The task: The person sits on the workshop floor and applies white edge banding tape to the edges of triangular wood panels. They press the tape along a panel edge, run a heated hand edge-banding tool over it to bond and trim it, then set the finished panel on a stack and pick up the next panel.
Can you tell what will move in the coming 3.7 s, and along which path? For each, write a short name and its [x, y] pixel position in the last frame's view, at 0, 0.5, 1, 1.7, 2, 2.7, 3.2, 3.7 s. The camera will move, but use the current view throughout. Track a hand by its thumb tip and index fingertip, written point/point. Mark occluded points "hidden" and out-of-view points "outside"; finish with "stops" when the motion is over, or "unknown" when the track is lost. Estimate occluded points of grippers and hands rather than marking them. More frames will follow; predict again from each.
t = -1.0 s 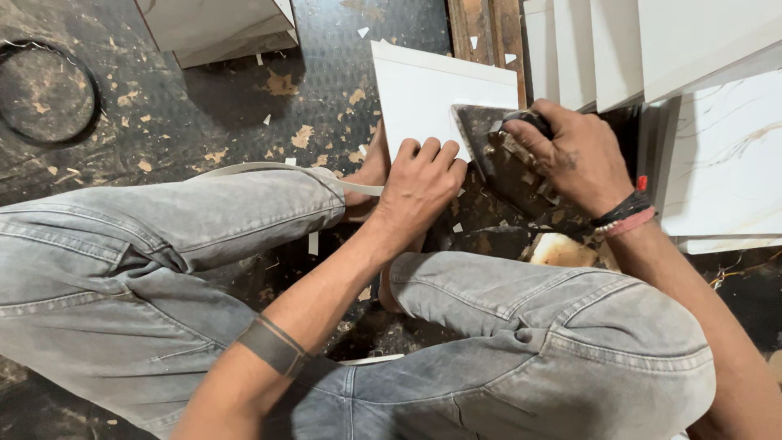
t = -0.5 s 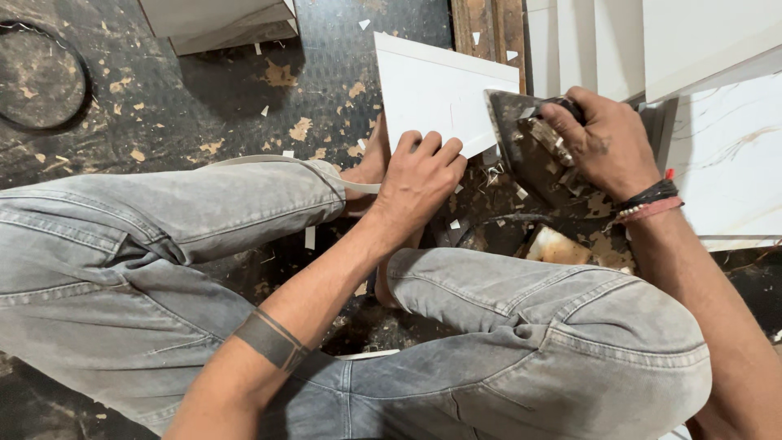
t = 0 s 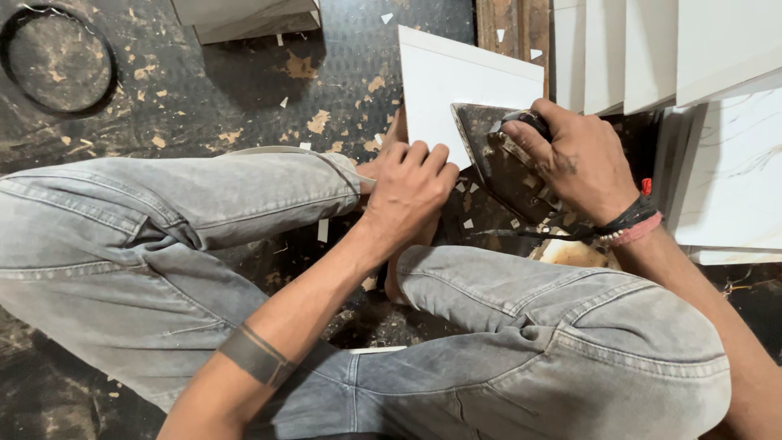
dark metal hand iron: [516, 163] [556, 148] [517, 157] [470, 173] [463, 174] [455, 176] stops
white edge banding tape strip: [320, 156] [322, 158] [319, 157] [310, 155] [312, 154] [310, 150] [313, 151] [297, 149]
left hand: [438, 180]/[437, 175] [430, 182]/[432, 174] [430, 184]/[431, 177] [417, 187]/[406, 166] [410, 183]/[403, 179] [415, 180]/[407, 178] [420, 177]/[410, 177] [385, 196]/[387, 171]
right hand: [507, 127]/[533, 133] [560, 103]/[577, 119] [514, 122]/[529, 121] [463, 132]/[482, 137] [459, 129]/[474, 142] [455, 123]/[472, 153] stops

